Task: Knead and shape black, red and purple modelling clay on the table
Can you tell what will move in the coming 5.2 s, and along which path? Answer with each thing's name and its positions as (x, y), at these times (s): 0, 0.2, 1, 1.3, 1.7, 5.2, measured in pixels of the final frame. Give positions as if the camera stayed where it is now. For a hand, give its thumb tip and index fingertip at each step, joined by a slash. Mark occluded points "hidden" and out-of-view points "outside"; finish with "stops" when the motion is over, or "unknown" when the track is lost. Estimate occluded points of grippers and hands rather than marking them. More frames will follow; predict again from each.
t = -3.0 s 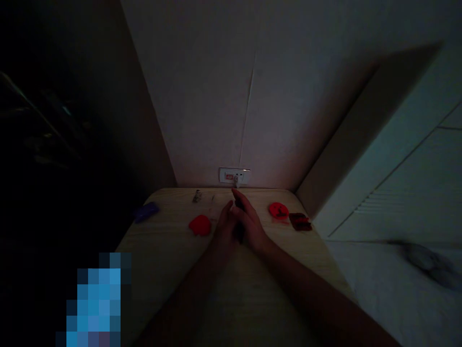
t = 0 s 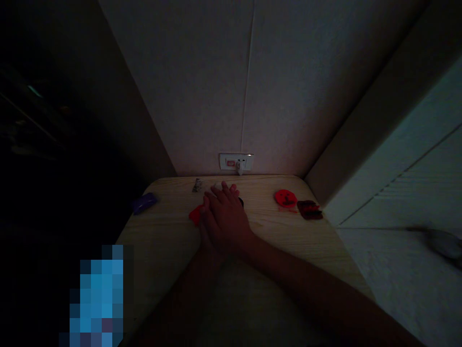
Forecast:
left hand: (199, 202)/(222, 185) (204, 201)/(218, 188) (207, 198)/(219, 197) (206, 197)/(222, 198) (206, 196)/(223, 195) (202, 195)/(222, 184)

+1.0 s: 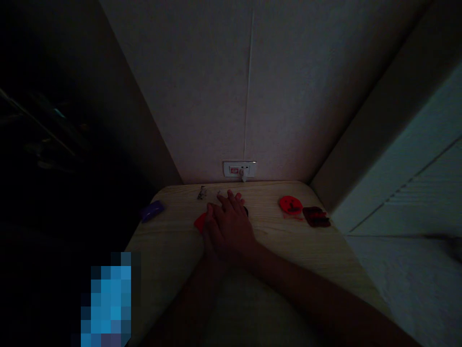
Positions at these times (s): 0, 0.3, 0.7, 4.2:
left hand: (211, 205)/(224, 205) (211, 204)/(226, 205) (210, 204)/(227, 203) (207, 203)/(226, 192)
right hand: (208, 216)/(208, 207) (207, 216)/(209, 207) (208, 216)/(208, 208) (209, 214)/(211, 196)

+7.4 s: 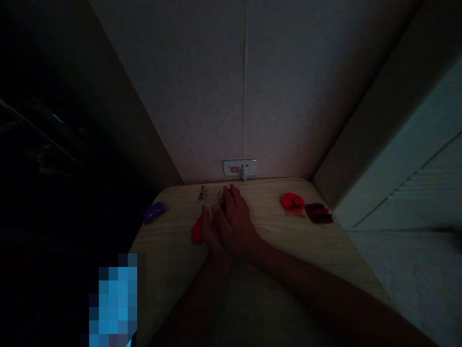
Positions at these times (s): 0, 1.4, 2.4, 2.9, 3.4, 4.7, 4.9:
left hand: (205, 203)/(226, 188) (202, 203)/(226, 192) (208, 201)/(225, 190) (215, 205)/(224, 192) (214, 208)/(221, 195) (207, 204)/(223, 190) (209, 204)/(223, 190)
right hand: (213, 205)/(223, 189) (220, 201)/(219, 191) (209, 208)/(219, 192) (211, 205)/(216, 193) (213, 207)/(215, 194) (211, 207)/(219, 193) (212, 206)/(219, 193)

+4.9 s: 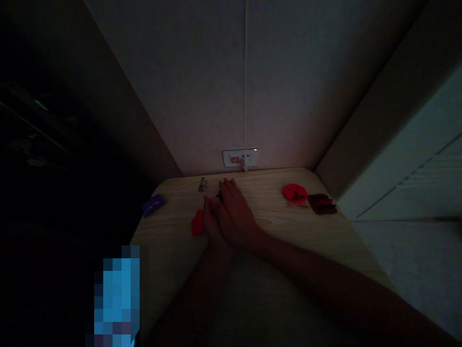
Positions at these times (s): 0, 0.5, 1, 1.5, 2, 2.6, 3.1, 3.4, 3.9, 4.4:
black modelling clay: (219, 198) (219, 197) (219, 196) (216, 196) (217, 190) (211, 203) (211, 200) (212, 200) (211, 200) (213, 207)
left hand: (208, 196)/(223, 181) (207, 194)/(221, 181) (203, 192)/(223, 181) (200, 194)/(220, 180) (206, 193)/(221, 179) (197, 194)/(215, 185) (197, 195)/(215, 183) (199, 195)/(219, 183) (197, 196)/(216, 183) (193, 193)/(215, 180)
right hand: (212, 198)/(219, 184) (212, 198)/(215, 183) (211, 197)/(216, 180) (210, 202)/(215, 183) (213, 195)/(216, 177) (209, 196)/(219, 176) (208, 200)/(217, 182) (209, 200)/(217, 182) (209, 200)/(216, 182) (212, 185)/(217, 173)

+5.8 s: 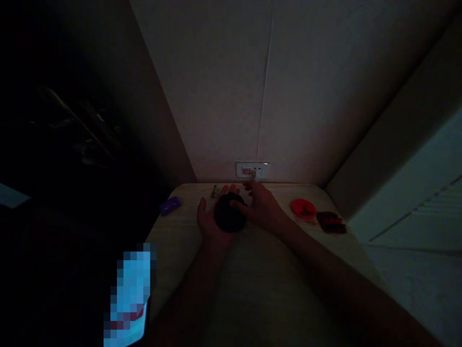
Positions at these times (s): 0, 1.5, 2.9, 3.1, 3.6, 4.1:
black modelling clay: (230, 213) hidden hidden hidden (230, 203) (227, 214)
left hand: (206, 195)/(227, 187) (217, 206)/(236, 196) (222, 204)/(237, 195) (223, 203)/(238, 196) (218, 202)/(234, 191) (215, 201)/(234, 192)
right hand: (232, 203)/(240, 186) (220, 207)/(226, 196) (224, 204)/(231, 191) (223, 203)/(231, 192) (222, 205)/(232, 190) (226, 201)/(231, 189)

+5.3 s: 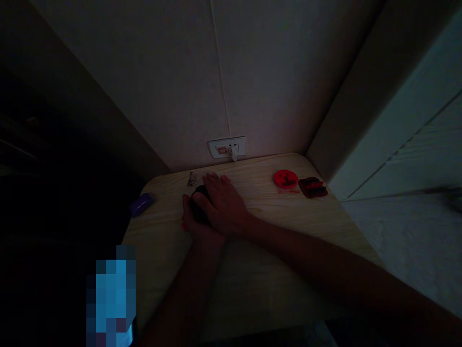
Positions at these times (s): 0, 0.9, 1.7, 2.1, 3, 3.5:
black modelling clay: (199, 205) (228, 194) (314, 214) (305, 213) (303, 213) (315, 217)
left hand: (187, 193)/(210, 177) (213, 183)/(207, 171) (258, 201)/(255, 197) (258, 202)/(257, 199) (259, 202)/(259, 200) (234, 187)/(237, 207)
right hand: (192, 195)/(202, 179) (219, 208)/(223, 192) (328, 206)/(321, 196) (318, 204)/(317, 198) (319, 236)/(311, 214) (239, 230)/(233, 221)

